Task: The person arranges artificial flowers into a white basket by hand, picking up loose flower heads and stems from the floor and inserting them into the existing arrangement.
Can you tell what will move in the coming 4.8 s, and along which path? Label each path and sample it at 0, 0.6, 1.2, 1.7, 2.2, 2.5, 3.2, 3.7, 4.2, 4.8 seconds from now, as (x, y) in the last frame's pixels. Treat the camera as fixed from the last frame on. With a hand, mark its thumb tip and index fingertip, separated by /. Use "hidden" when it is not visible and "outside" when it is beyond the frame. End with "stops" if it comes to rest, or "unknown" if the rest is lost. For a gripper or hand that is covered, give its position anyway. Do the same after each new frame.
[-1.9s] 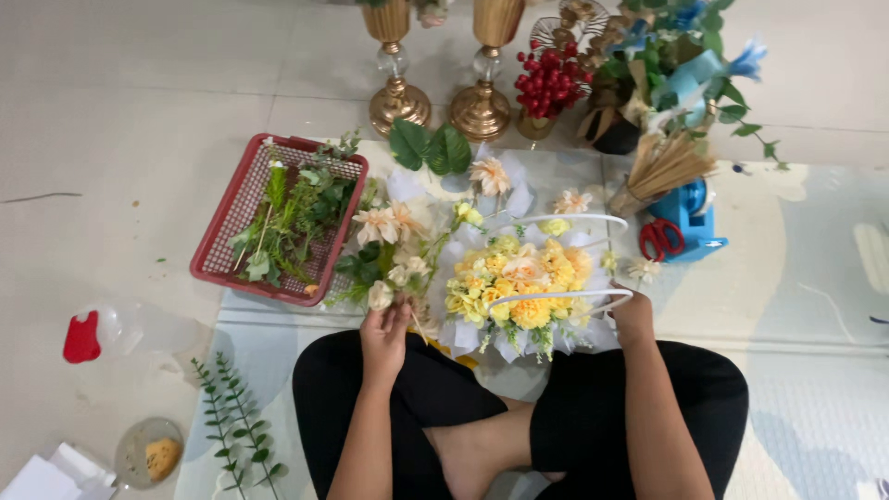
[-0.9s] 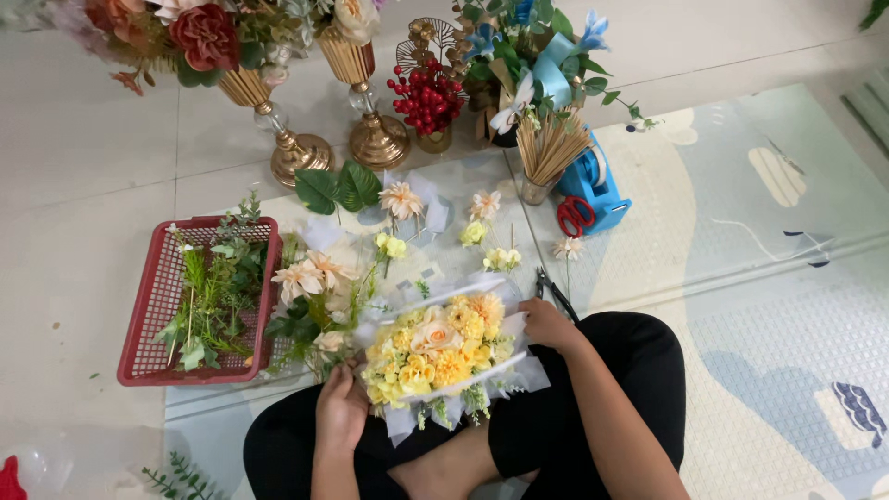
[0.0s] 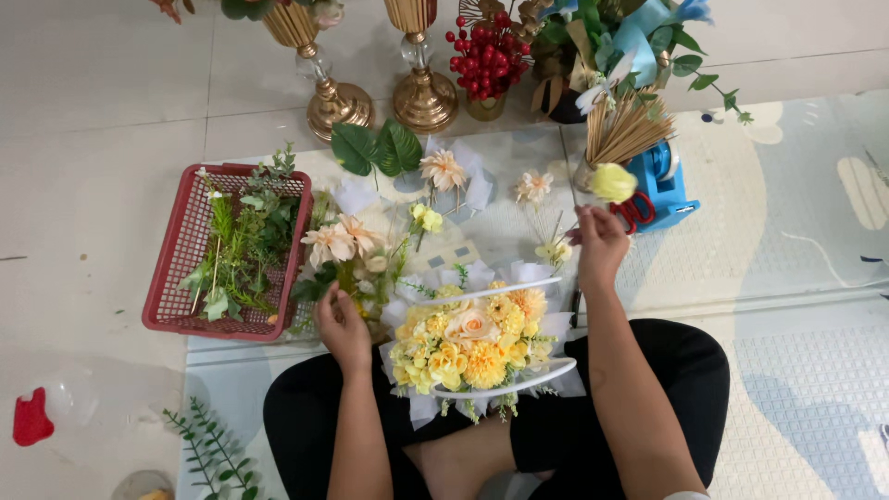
pale yellow rose on a stick: (611, 183) (718, 396) (661, 358) (659, 353) (676, 369) (673, 419) (556, 393) (537, 388) (531, 382) (524, 379)
left hand: (339, 294)/(336, 284) (436, 435)/(427, 428) (526, 398)/(527, 354) (520, 373)/(532, 353) (504, 354)/(519, 343) (492, 354)/(514, 344) (492, 364)/(517, 346) (492, 376)/(520, 345) stops
right hand: (584, 211)/(586, 210) (675, 385)/(665, 384) (628, 374)/(628, 365) (624, 371)/(630, 356) (641, 380)/(638, 372) (630, 407)/(627, 411) (536, 393)/(549, 388) (525, 383)/(534, 388) (523, 376)/(530, 392) (530, 376)/(527, 393)

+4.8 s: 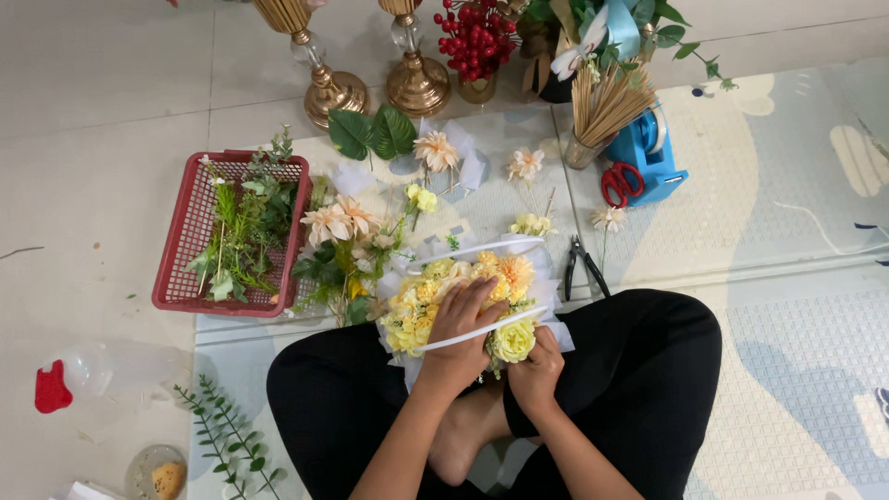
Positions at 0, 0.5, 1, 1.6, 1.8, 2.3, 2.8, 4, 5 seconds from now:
left hand: (482, 336)/(505, 307) (484, 325)/(508, 302) (494, 317)/(507, 299) (485, 317)/(500, 303) (487, 322)/(507, 306) (496, 321)/(512, 303) (498, 320)/(512, 292) (496, 325)/(517, 317) (491, 339)/(489, 319)
right hand: (517, 335)/(515, 351) (509, 327)/(509, 349) (509, 348)/(518, 324) (516, 350)/(513, 342) (519, 349)/(514, 343) (512, 350)/(513, 347) (510, 347)/(506, 337) (538, 316)/(535, 300) (548, 351)/(547, 360)

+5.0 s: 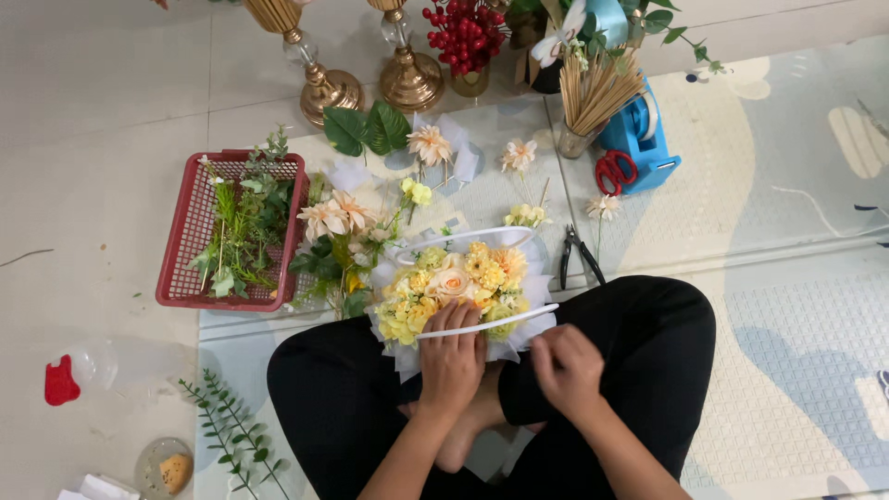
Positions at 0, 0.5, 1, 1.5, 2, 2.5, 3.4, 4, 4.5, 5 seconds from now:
white flower basket with handles: (458, 296) (454, 295) (446, 294) (445, 295) (448, 292) (455, 293) (455, 293) (448, 295) (445, 297) (440, 296)
left hand: (481, 329)/(478, 308) (476, 332)/(484, 327) (459, 337)/(456, 304) (462, 344)/(464, 313) (467, 295)/(464, 287) (480, 296)/(465, 284) (482, 285)/(480, 290) (464, 357)/(464, 324) (401, 370)/(402, 362) (413, 344)/(403, 327)
right hand: (536, 339)/(536, 347) (506, 337)/(510, 316) (479, 329)/(473, 317) (499, 341)/(476, 325) (489, 313)/(484, 298) (494, 310)/(486, 294) (496, 317)/(488, 302) (508, 348)/(497, 330) (466, 341)/(455, 325) (428, 356)/(419, 323)

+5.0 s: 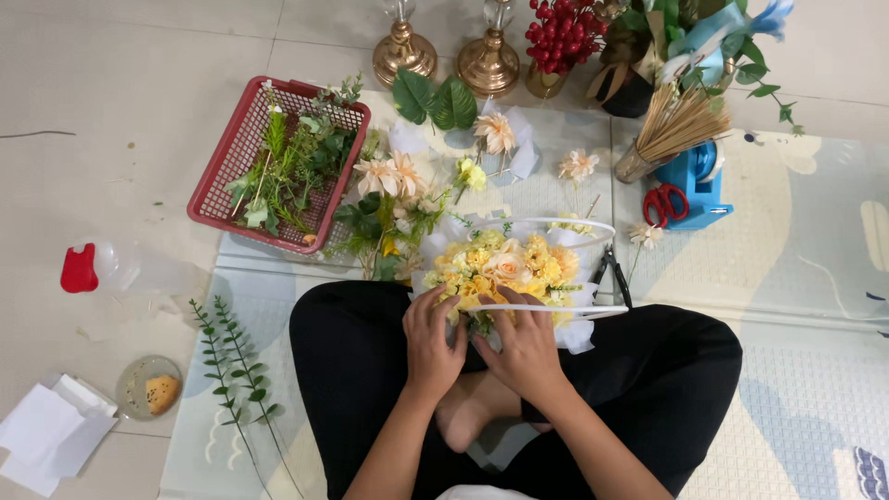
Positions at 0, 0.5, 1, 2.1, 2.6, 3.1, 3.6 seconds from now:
left hand: (461, 319)/(459, 299) (459, 304)/(454, 292) (462, 296)/(455, 279) (455, 296)/(455, 282) (471, 325)/(477, 310) (414, 248)/(410, 238) (422, 223)/(420, 224)
right hand: (476, 333)/(480, 298) (469, 340)/(483, 305) (463, 323)/(484, 297) (483, 310)/(483, 305) (496, 327)/(505, 315) (531, 320)/(539, 314) (541, 309)/(543, 297)

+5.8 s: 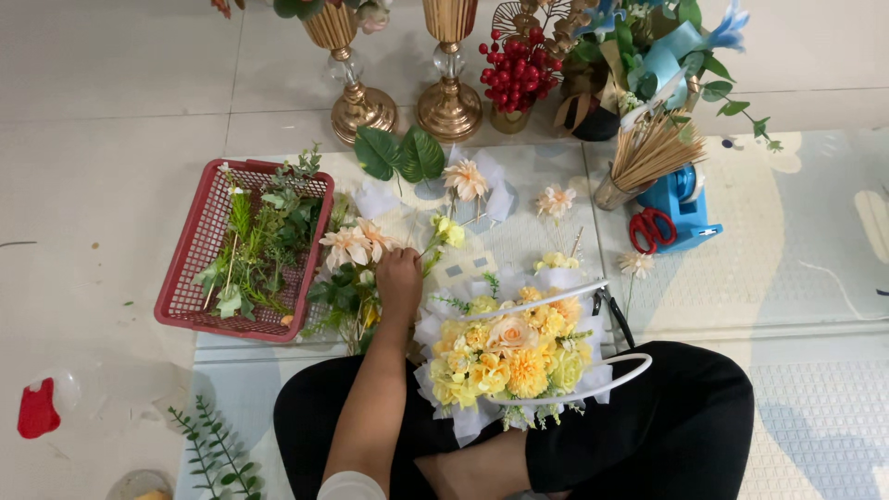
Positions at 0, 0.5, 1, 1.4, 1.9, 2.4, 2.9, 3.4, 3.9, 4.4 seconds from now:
white flower basket with handles: (511, 350) (511, 350) (511, 350) (511, 350) (513, 354) (515, 341) (510, 326) (508, 325) (506, 323) (501, 318)
yellow-green hydrangea stem: (447, 231) (406, 227) (408, 427) outside (569, 483) (599, 392) (650, 344) (586, 411) (532, 406) (535, 404)
left hand: (420, 262)/(415, 262) (415, 253)/(411, 253) (429, 403)/(428, 392) (505, 486)/(501, 475) (482, 415)/(481, 397) (480, 408)/(478, 385) (517, 401)/(505, 371) (511, 406)/(502, 371) (516, 410)/(506, 372) (502, 407)/(497, 371)

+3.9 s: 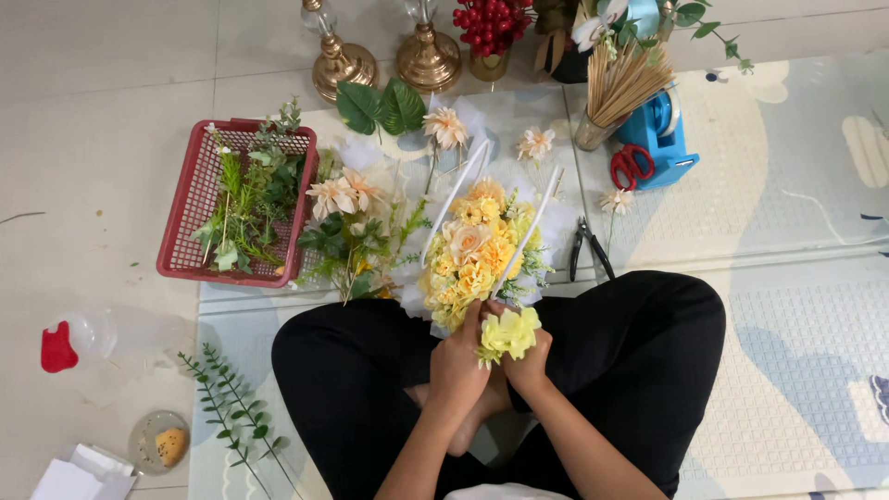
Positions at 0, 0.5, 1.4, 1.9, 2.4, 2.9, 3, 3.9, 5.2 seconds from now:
right hand: (493, 324)/(493, 309) (494, 327)/(503, 313) (489, 324)/(496, 309) (500, 319)/(501, 314) (509, 315)/(505, 318) (496, 319)/(501, 330) (497, 320)/(501, 329) (493, 315)/(500, 330) (502, 310)/(502, 319)

